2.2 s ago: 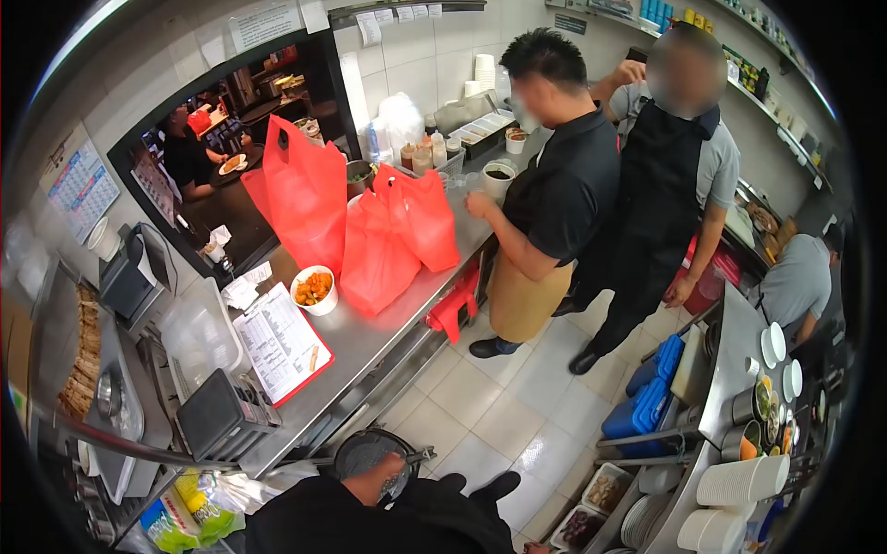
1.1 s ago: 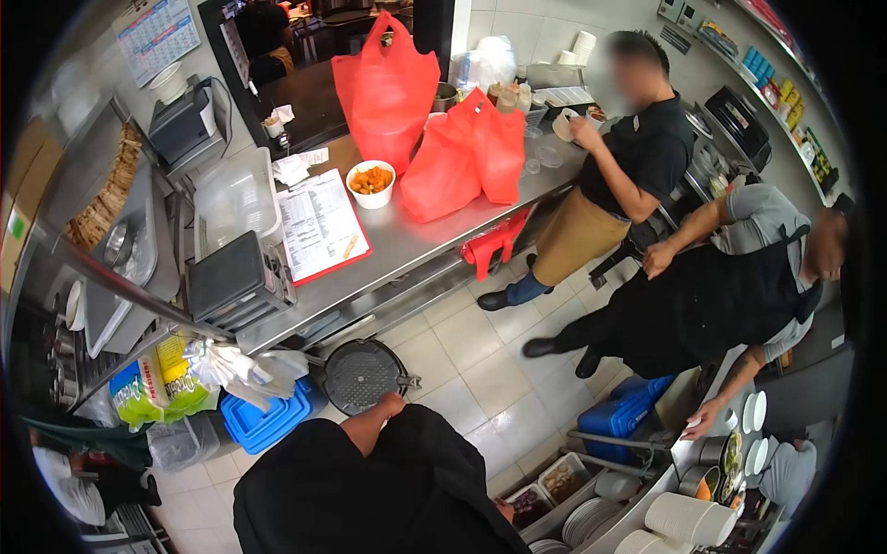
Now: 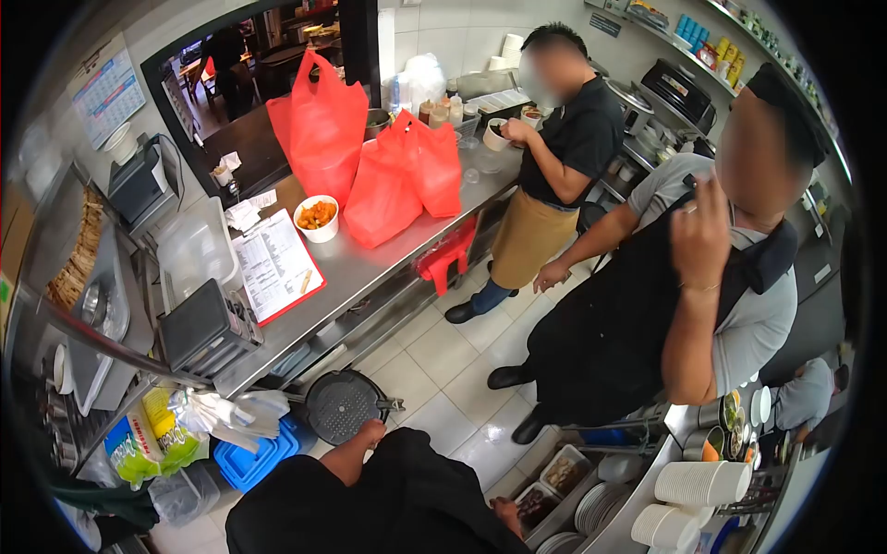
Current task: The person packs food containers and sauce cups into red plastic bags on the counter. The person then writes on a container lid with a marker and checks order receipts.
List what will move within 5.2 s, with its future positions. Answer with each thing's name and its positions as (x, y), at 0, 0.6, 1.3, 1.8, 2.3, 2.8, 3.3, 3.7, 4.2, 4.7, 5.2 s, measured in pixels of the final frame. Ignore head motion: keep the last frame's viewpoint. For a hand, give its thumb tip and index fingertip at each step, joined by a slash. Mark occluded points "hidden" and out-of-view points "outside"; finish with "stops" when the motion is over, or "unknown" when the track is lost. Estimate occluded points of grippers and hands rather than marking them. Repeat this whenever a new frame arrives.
white lidded food tub: hidden hidden (376, 145) (376, 145) (376, 145) (376, 145) (379, 156) (377, 141) (381, 128) (325, 181) (337, 276)
left hand: (384, 424)/(385, 421) (376, 409)/(376, 408) (383, 365)/(384, 367) (424, 267)/(416, 267) (406, 152)/(393, 141) (375, 139)/(378, 148) (370, 162)/(368, 167) (374, 148)/(373, 148) (379, 132)/(375, 132) (327, 191)/(326, 188) (350, 281)/(347, 281)
right hand: (490, 498)/(495, 495) (486, 487)/(488, 487) (502, 401)/(499, 399) (504, 294)/(509, 294) (426, 133)/(434, 115) (438, 130)/(419, 118) (433, 174)/(424, 169) (434, 173)/(424, 168) (436, 177)/(423, 172) (429, 183)/(419, 175) (419, 71)/(408, 64)

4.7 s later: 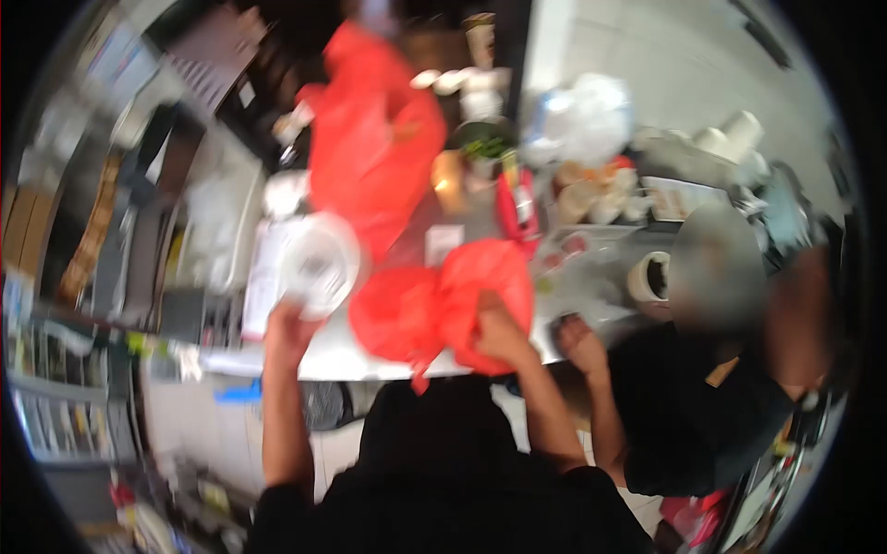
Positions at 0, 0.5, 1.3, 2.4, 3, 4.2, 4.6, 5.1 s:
white lidded food tub: (319, 263) (325, 342) (329, 350) (313, 340) (319, 344) stops
paper order receipt: outside outside outside (306, 345) (320, 341) stops
large empty red bag: hidden hidden hidden hidden hidden (459, 367) (444, 392) (474, 356)
left hand: (293, 303)/(303, 287) (323, 365)/(328, 356) (333, 333)/(327, 317) (311, 365)/(321, 365) (402, 494)/(387, 486) (424, 430)/(415, 417) (423, 444)/(427, 438) (434, 430)/(427, 417)
right hand: (466, 330)/(464, 307) (550, 141)/(542, 110) outside (317, 355)/(314, 339) (441, 429)/(438, 422) (444, 463)/(440, 458) (435, 420)/(425, 401) (452, 323)/(453, 313)

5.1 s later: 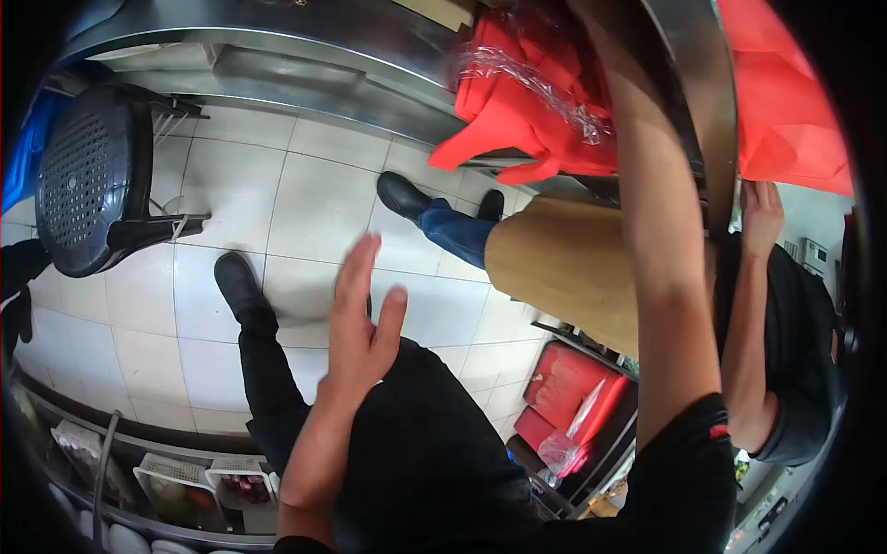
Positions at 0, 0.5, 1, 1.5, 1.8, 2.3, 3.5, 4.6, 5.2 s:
large empty red bag: (471, 136) (571, 95) (447, 17) outside outside (288, 48) (288, 48) hidden hidden
small red carrier bag: hidden hidden hidden hidden hidden hidden (356, 312) hidden (79, 437)
left hand: (398, 290)/(376, 242) (434, 244)/(409, 206) outside outside outside (525, 22)/outside (344, 375)/(347, 297) unknown
right hand: (586, 23)/(592, 12) (527, 113)/(535, 108) (636, 99)/(643, 65) (556, 53)/(558, 38) (623, 86)/(625, 76) unknown

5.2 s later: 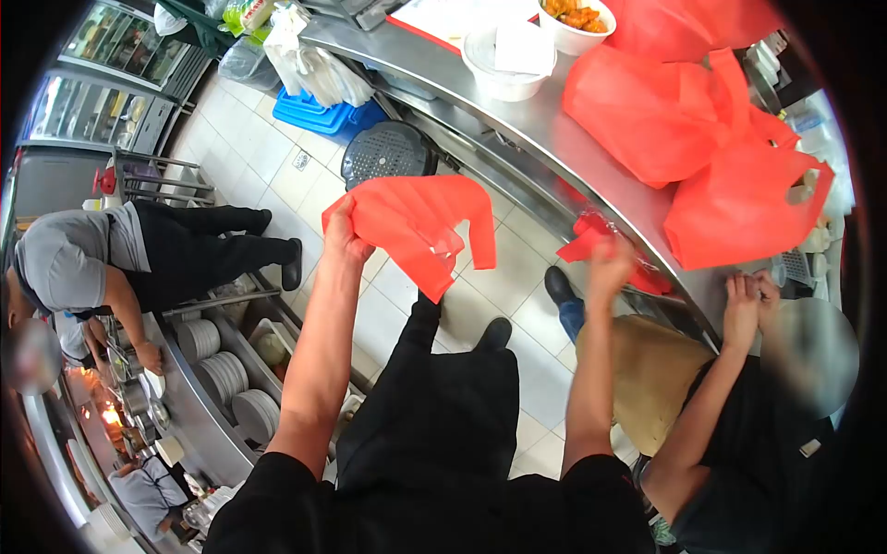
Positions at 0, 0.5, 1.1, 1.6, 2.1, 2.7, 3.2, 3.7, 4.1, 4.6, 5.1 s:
white lidded food tub: (506, 65) (506, 65) (506, 65) (506, 65) (506, 65) outside outside outside outside outside outside
paper order receipt: (523, 48) (523, 48) (523, 48) (523, 48) (523, 48) outside outside outside outside (465, 2) outside
small red carrier bag: (412, 222) (372, 231) (368, 167) (398, 170) (336, 121) outside outside (451, 16) outside (448, 27) outside
left hand: (350, 194)/(370, 186) (365, 236)/(374, 215) (268, 143)/(282, 125) (315, 159)/(321, 146) (255, 83)/(270, 79) outside outside outside outside/(430, 0) (411, 14)/(427, 23) outside
right hand: (608, 239)/(615, 232) (381, 219)/(394, 224) (439, 165)/(443, 150) (457, 152)/(464, 126) (539, 67)/(533, 92) outside outside outside outside (462, 10)/(468, 14) outside

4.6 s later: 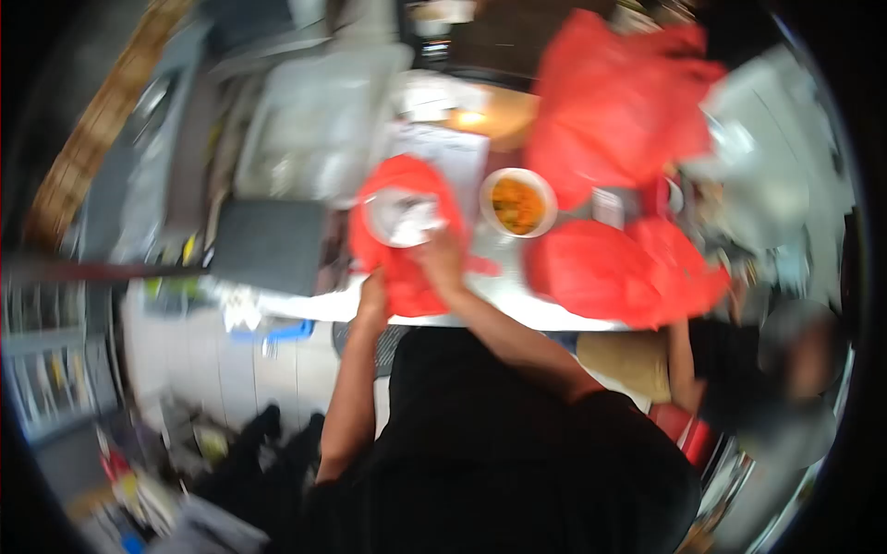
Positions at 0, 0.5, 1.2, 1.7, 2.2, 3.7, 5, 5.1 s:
white lidded food tub: (399, 217) (419, 225) stops
dark sauce cup: hidden hidden hidden (705, 245) hidden (711, 249) (592, 296) (607, 283)
red sauce cup: hidden hidden (740, 255) (717, 260) (721, 241) (705, 272) (562, 314) (575, 302)
small clear plastic bag: hidden hidden hidden hidden hidden hidden (742, 132) (763, 127)
left hand: (378, 265)/(393, 263) (363, 257)/(341, 243) (469, 197)/(428, 175) (670, 195)/(662, 170) (727, 217)/(714, 190) (700, 253)/(702, 252) (589, 303)/(576, 278) (603, 294)/(592, 265)
right hand: (418, 237)/(422, 235) (443, 235)/(452, 221) (724, 307)/(723, 305) (709, 249)/(719, 251) (730, 240)/(737, 242) (702, 272)/(714, 272) (762, 115)/(760, 112) (793, 129)/(787, 124)

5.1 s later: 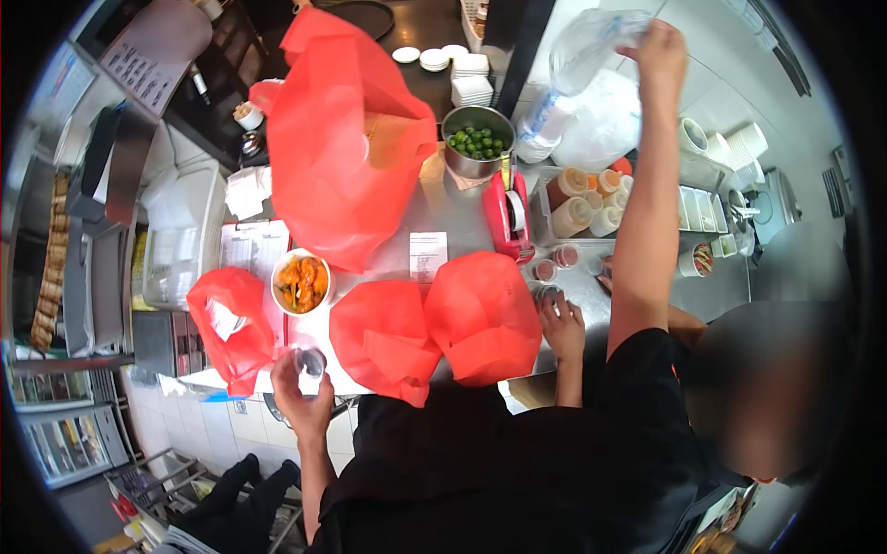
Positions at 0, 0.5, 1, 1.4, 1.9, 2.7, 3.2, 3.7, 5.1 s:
dark sauce cup: (310, 364) (350, 374) (271, 434) (275, 437) (293, 435) (300, 404) (250, 447) (272, 446) (258, 440)
red sauce cup: (310, 379) (356, 361) (283, 425) (286, 426) hidden hidden hidden hidden hidden
small clear plastic bag: (593, 48) (411, 285) (266, 416) (265, 425) (280, 423) (303, 396) (255, 435) (273, 434) (260, 432)
left hand: (328, 372)/(291, 349) (375, 373)/(339, 344) (290, 424)/(255, 411) (286, 443)/(249, 434) (293, 433)/(288, 420) (288, 400)/(282, 393) (241, 426)/(241, 422) (313, 426)/(307, 410) (253, 427)/(250, 425)
right hand: (648, 19)/(639, 19) (504, 198)/(479, 184) (288, 435)/(283, 421) (292, 428)/(292, 408) (299, 423)/(296, 414) (299, 390)/(305, 381) (257, 439)/(247, 431) (249, 449)/(250, 448) (259, 421)/(249, 423)

